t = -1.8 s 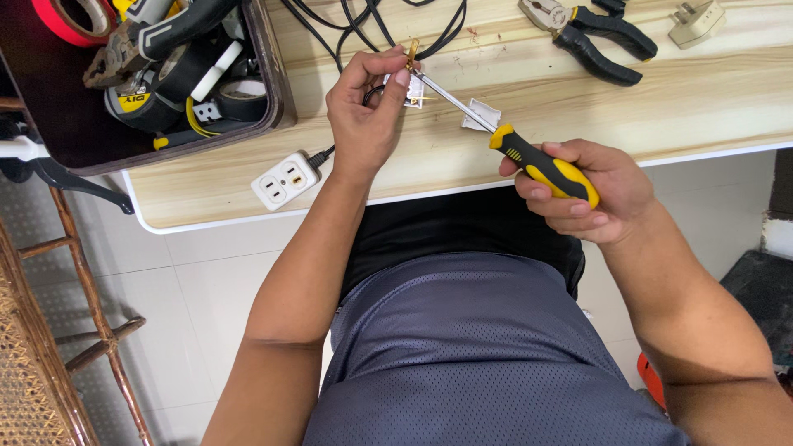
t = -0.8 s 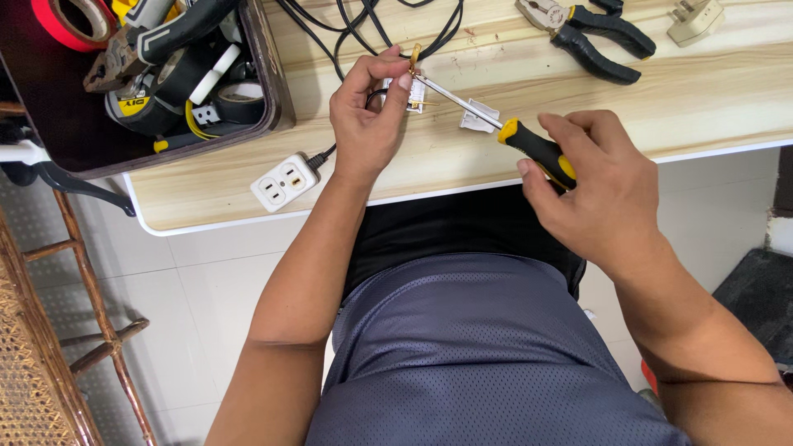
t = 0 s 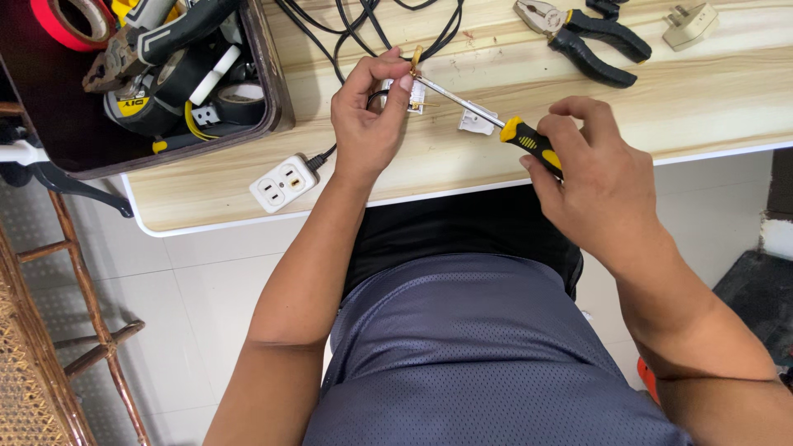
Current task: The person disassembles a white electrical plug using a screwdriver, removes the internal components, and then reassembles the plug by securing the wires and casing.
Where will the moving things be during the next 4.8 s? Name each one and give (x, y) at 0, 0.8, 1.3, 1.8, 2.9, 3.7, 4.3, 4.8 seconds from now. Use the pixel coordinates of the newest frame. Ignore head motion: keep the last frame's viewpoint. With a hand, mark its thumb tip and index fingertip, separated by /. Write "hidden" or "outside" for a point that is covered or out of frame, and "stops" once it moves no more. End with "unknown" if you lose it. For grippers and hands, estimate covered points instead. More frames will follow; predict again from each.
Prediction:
yellow and black screwdriver: (518, 133) (525, 126) (538, 74) (497, 52) (523, 83) stops
white plug body with black cord: (413, 95) (418, 99) (421, 86) (420, 96) (402, 94) (419, 101) stops
brass plug pin: (415, 59) (421, 64) (423, 53) (421, 62) (425, 61) (435, 69) (441, 75) (469, 40)
left hand: (408, 79)/(408, 69) (414, 80)/(415, 73) (415, 79)/(413, 65) (413, 78)/(411, 67) (420, 80)/(417, 66) (427, 88)/(422, 67) stops
right hand: (533, 161)/(545, 127) (539, 148)/(547, 129) (539, 105)/(554, 83) (501, 83)/(503, 67) (435, 85)/(439, 78) (456, 66)/(456, 55) (453, 72)/(448, 64) (475, 40)/(472, 35)

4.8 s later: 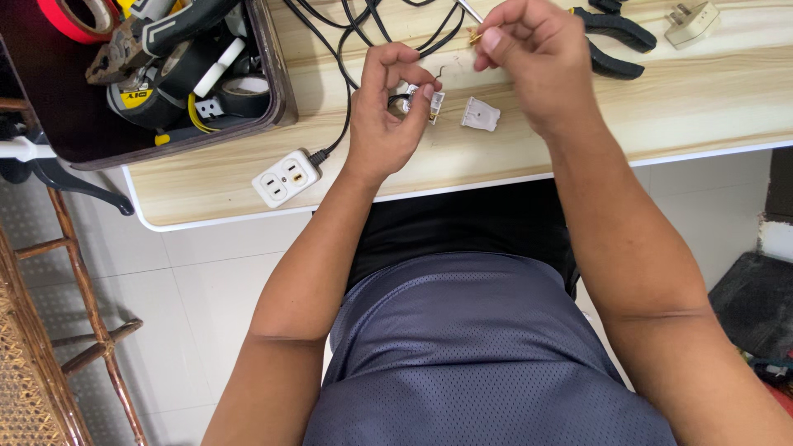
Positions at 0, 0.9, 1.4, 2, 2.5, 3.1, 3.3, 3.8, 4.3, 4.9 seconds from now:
white plug body with black cord: (429, 103) (422, 79) (429, 91) (428, 93) (426, 96) (438, 102) (442, 104) (442, 103) (442, 102) hidden
brass plug pin: (476, 38) (462, 129) stops
left hand: (428, 87)/(412, 55) (415, 70)/(399, 39) (425, 76)/(411, 43) (440, 84)/(441, 75) (439, 83)/(439, 75) (445, 87)/(444, 80) (444, 86)/(444, 79) (449, 91)/(449, 80) (445, 82)/(442, 81) (449, 93)/(449, 76)
right hand: (481, 40)/(478, 35) (467, 133)/(464, 117) (461, 71)/(454, 72) (465, 65)/(465, 89) (466, 79)/(461, 78) (476, 78)/(477, 67) (470, 83)/(463, 65) (466, 80)/(471, 97) (488, 77)/(483, 63) (470, 75)/(473, 87)

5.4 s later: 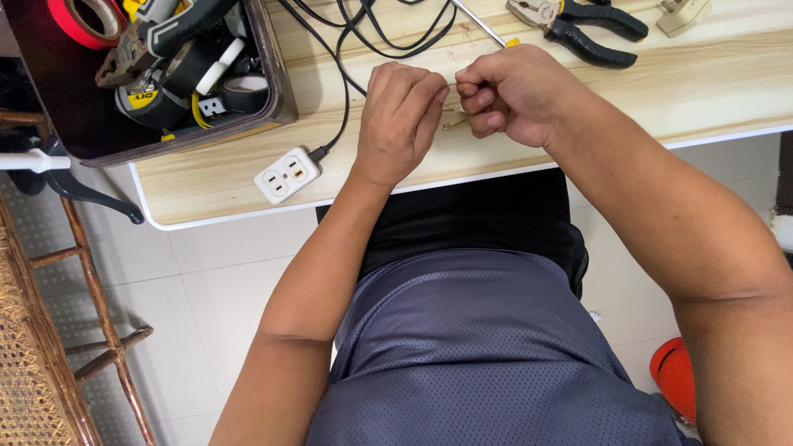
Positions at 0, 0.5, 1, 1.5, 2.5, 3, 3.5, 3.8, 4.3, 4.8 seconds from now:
white plug body with black cord: hidden (433, 103) (427, 105) (420, 107) (418, 102) (420, 99) (423, 90) stops
black-handled pliers: (571, 22) (571, 22) (571, 22) (571, 22) (571, 22) (570, 24) (570, 14) (563, 33) (523, 41) (498, 57)
left hand: (443, 91)/(440, 81) (433, 84)/(432, 79) (446, 97)/(444, 84) (441, 92)/(439, 86) (432, 88)/(427, 81) (427, 81)/(424, 80) (426, 77)/(423, 71) (422, 83)/(420, 71) stops
right hand: (464, 71)/(476, 88) (465, 73)/(450, 68) (460, 86)/(462, 99) (477, 79)/(464, 74) (499, 40)/(499, 45) (573, 58)/(588, 20) (577, 56)/(590, 35) (557, 62)/(588, 36) (568, 42)/(570, 46) (538, 55)/(545, 56)

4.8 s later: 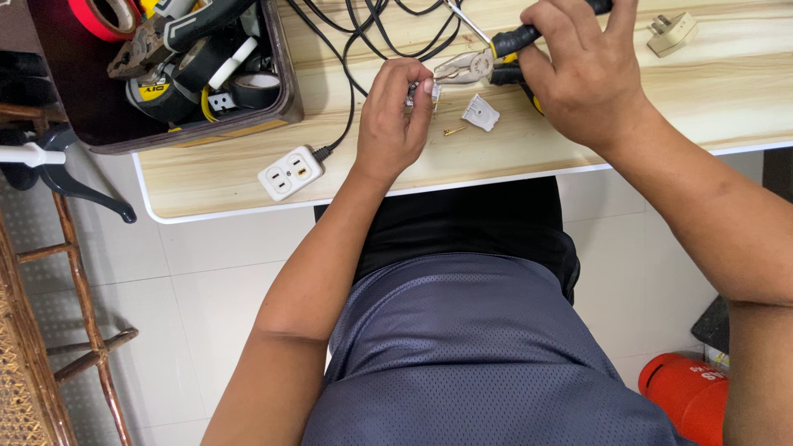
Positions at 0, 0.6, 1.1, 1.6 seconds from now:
black-handled pliers: (507, 59) (505, 67) (509, 102) (535, 53)
right hand: (541, 62)/(548, 63) (535, 67)/(545, 65) (557, 123)/(546, 129) (582, 59)/(582, 53)

